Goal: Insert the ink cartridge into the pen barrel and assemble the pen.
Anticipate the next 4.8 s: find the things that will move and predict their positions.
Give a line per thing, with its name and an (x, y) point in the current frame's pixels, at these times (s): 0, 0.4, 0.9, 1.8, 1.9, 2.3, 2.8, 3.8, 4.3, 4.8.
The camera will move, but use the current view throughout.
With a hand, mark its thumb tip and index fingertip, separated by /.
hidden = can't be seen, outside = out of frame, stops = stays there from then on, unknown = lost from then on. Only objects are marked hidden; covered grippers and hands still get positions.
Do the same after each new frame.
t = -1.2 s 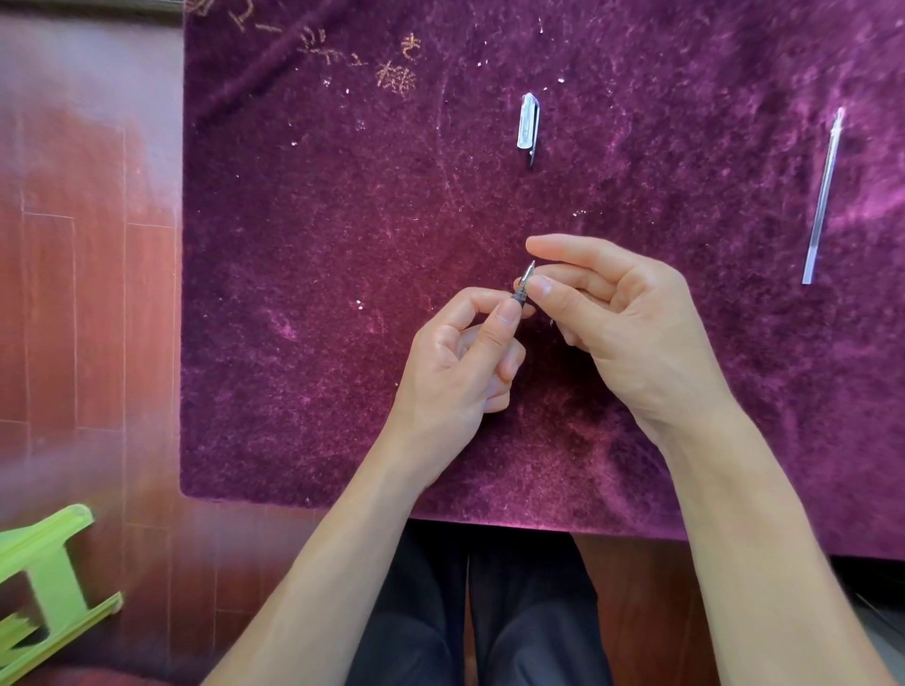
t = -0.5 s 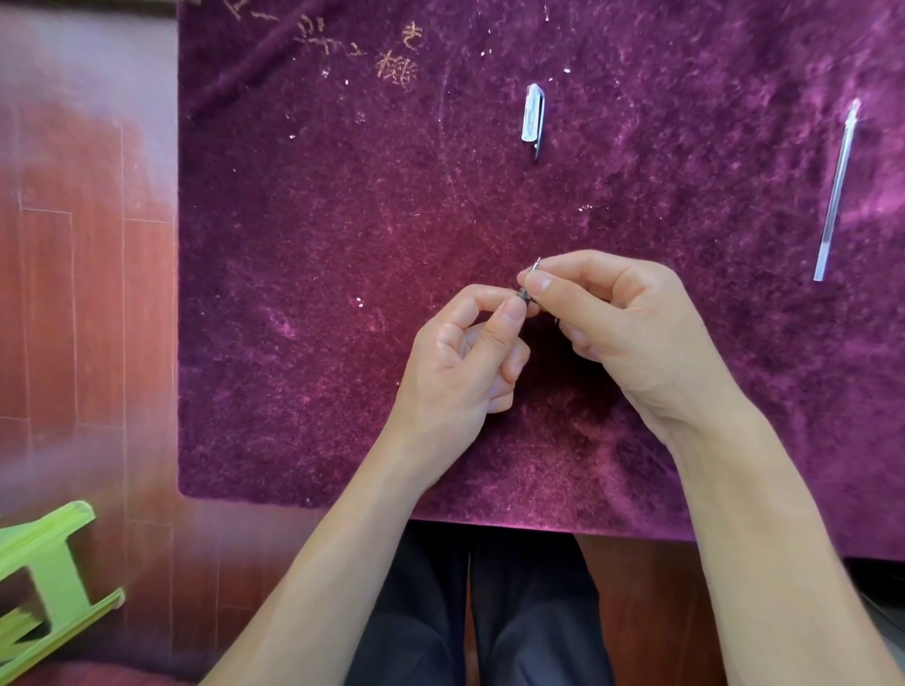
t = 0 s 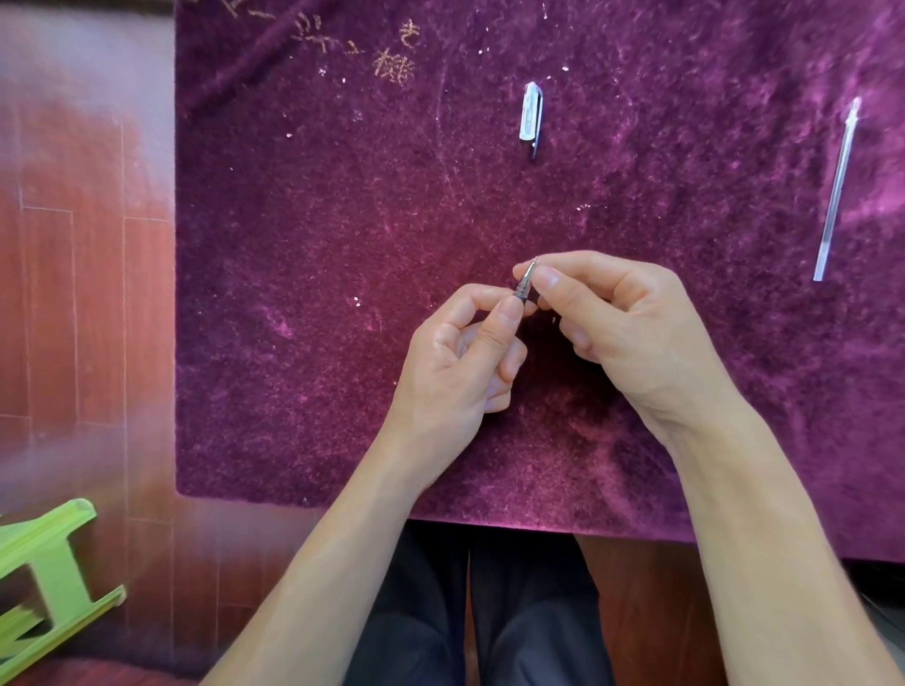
clear pen cap with black clip: (532, 116) (532, 116) (532, 116) (532, 116) (532, 116) (532, 116) (532, 116) (563, 139) (581, 230) (571, 236)
left hand: (513, 302)/(537, 314) (512, 303)/(537, 313) (513, 306)/(539, 312) (517, 307)/(532, 317) (517, 309)/(532, 320) (514, 307)/(527, 320) (501, 297)/(515, 307) (504, 309)/(519, 309) (525, 320)/(543, 302) (528, 320)/(547, 302)
right hand: (548, 277)/(525, 281) (548, 281)/(520, 270) (548, 281)/(520, 276) (542, 287)/(529, 294) (540, 288)/(530, 297) (531, 282)/(527, 298) (555, 178)/(563, 167) (568, 129)/(571, 103) (600, 225)/(594, 203) (595, 234)/(591, 207)

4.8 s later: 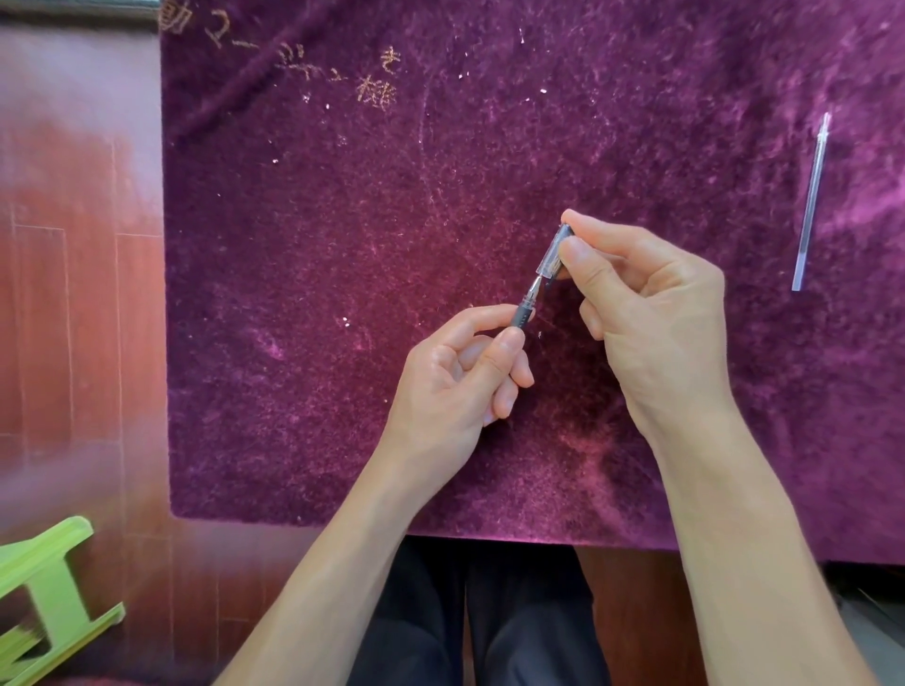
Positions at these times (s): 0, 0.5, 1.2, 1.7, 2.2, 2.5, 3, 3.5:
pen barrel with black grip and metal tip: (520, 320) (518, 318) (515, 320) (509, 320) (507, 323) (504, 321) (523, 400) (536, 319)
clear pen cap with black clip: (553, 253) (537, 271) (532, 284) (523, 284) (521, 288) (517, 284) (548, 326) (541, 225)
left hand: (513, 337)/(531, 318) (511, 333)/(527, 315) (504, 335)/(522, 319) (498, 332)/(515, 319) (495, 333)/(514, 326) (496, 334)/(515, 323) (537, 373)/(538, 373) (544, 279)/(528, 279)
right hand: (575, 251)/(571, 225) (559, 268)/(552, 241) (551, 279)/(545, 257) (543, 275)/(536, 260) (541, 280)/(533, 266) (532, 278)/(523, 264) (564, 307)/(566, 307) (691, 401)/(671, 407)

